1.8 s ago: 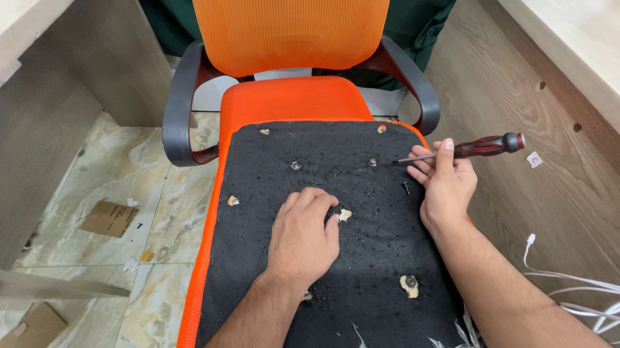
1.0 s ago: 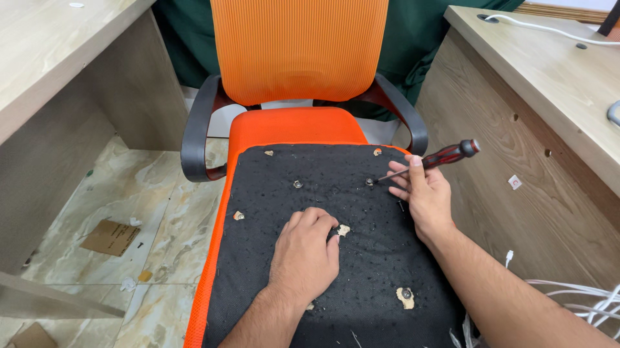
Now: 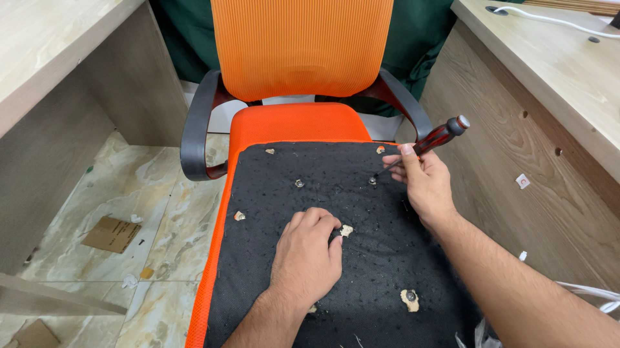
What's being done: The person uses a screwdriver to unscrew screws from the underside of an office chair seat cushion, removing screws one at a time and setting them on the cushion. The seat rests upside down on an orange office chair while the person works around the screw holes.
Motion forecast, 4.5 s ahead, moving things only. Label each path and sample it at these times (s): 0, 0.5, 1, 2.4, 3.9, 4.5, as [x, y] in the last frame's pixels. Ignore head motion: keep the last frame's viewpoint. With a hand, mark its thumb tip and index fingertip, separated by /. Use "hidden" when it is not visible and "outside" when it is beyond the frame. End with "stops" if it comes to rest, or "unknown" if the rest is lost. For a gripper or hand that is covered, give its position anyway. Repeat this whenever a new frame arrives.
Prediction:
red and black screwdriver: [427, 144] [427, 145] [407, 136] [372, 164] [364, 169] [360, 176]
handful of black screws: [335, 233] [335, 233] [336, 234] hidden [213, 202] [233, 202]
left hand: [339, 239]/[337, 228] [339, 240]/[337, 228] [339, 241]/[337, 229] [302, 217]/[314, 203] [211, 202]/[220, 193] [231, 206]/[239, 202]
right hand: [408, 145]/[398, 149] [408, 147]/[397, 151] [391, 146]/[380, 151] [366, 180]/[381, 180] [368, 188]/[387, 193] [366, 194]/[380, 198]

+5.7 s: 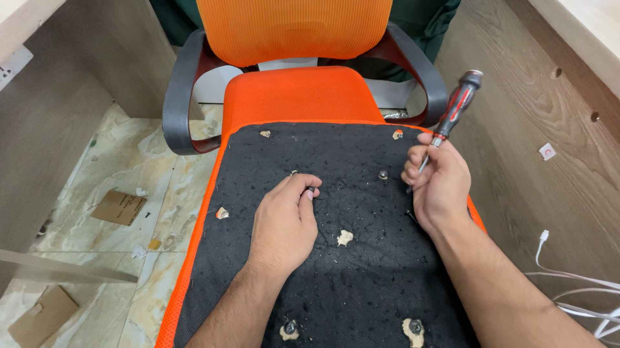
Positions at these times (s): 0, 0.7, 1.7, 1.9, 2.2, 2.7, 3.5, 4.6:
red and black screwdriver: [445, 128] [429, 122] [419, 122] [414, 117] [416, 121] [407, 121] [420, 120] [409, 119]
black screw: [409, 189] [383, 173] [383, 174] [384, 174] [383, 174] [383, 175] [388, 176] hidden
right hand: [434, 142]/[423, 136] [403, 145]/[402, 144] [386, 153]/[394, 157] [393, 148]/[388, 146] [390, 151]/[384, 145] [385, 154]/[383, 156] [389, 158]/[396, 162] [383, 158]/[384, 159]

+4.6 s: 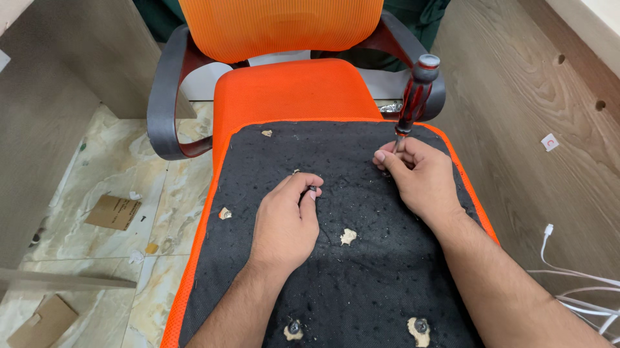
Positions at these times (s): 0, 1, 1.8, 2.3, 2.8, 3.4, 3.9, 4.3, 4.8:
red and black screwdriver: [408, 116] [394, 124] [412, 121] [407, 118] [407, 117] [412, 124] [417, 123] stops
right hand: [383, 156]/[385, 157] [381, 158]/[388, 159] [387, 153]/[385, 151] [389, 152]/[386, 146] [390, 151]/[383, 148] [387, 159]/[394, 160] [387, 156]/[386, 152] [391, 151]/[389, 141] [388, 161]/[390, 160]

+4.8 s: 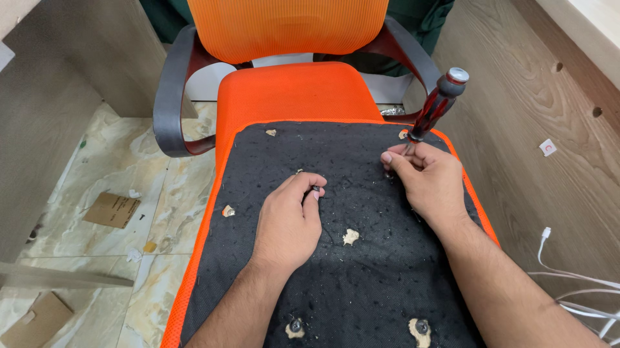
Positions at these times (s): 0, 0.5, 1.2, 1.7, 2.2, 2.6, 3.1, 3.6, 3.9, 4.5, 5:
red and black screwdriver: [424, 123] [430, 120] [431, 120] [432, 120] [432, 119] [433, 121] [405, 115] [407, 116] [416, 114] [411, 115] [417, 115]
right hand: [391, 159]/[392, 158] [395, 153]/[389, 146] [397, 150]/[390, 146] [399, 150]/[391, 144] [394, 153]/[391, 153] stops

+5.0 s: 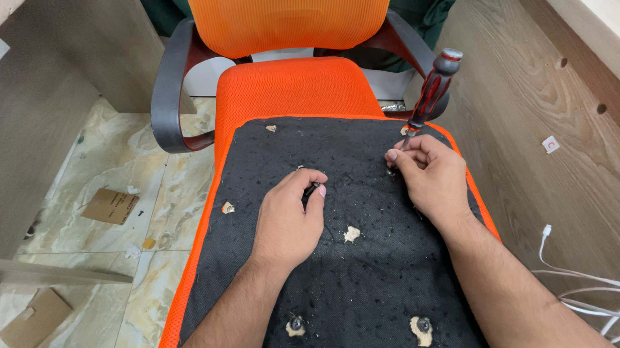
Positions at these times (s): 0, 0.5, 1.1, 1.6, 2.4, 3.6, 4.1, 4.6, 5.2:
red and black screwdriver: [421, 111] [422, 111] [426, 112] [426, 113] [427, 112] [423, 118] [432, 120] [421, 118] [426, 115]

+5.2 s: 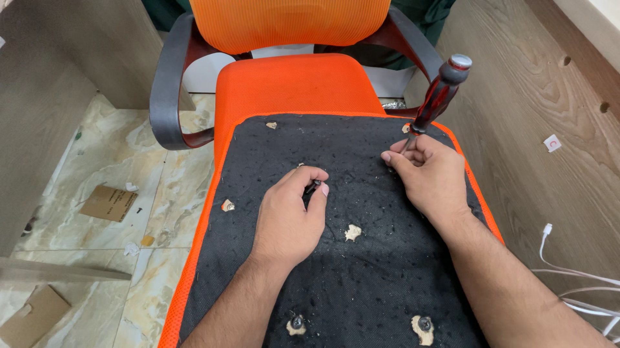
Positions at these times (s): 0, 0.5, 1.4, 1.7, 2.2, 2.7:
red and black screwdriver: [426, 114] [414, 113] [421, 114] [424, 112] [430, 112] [432, 111]

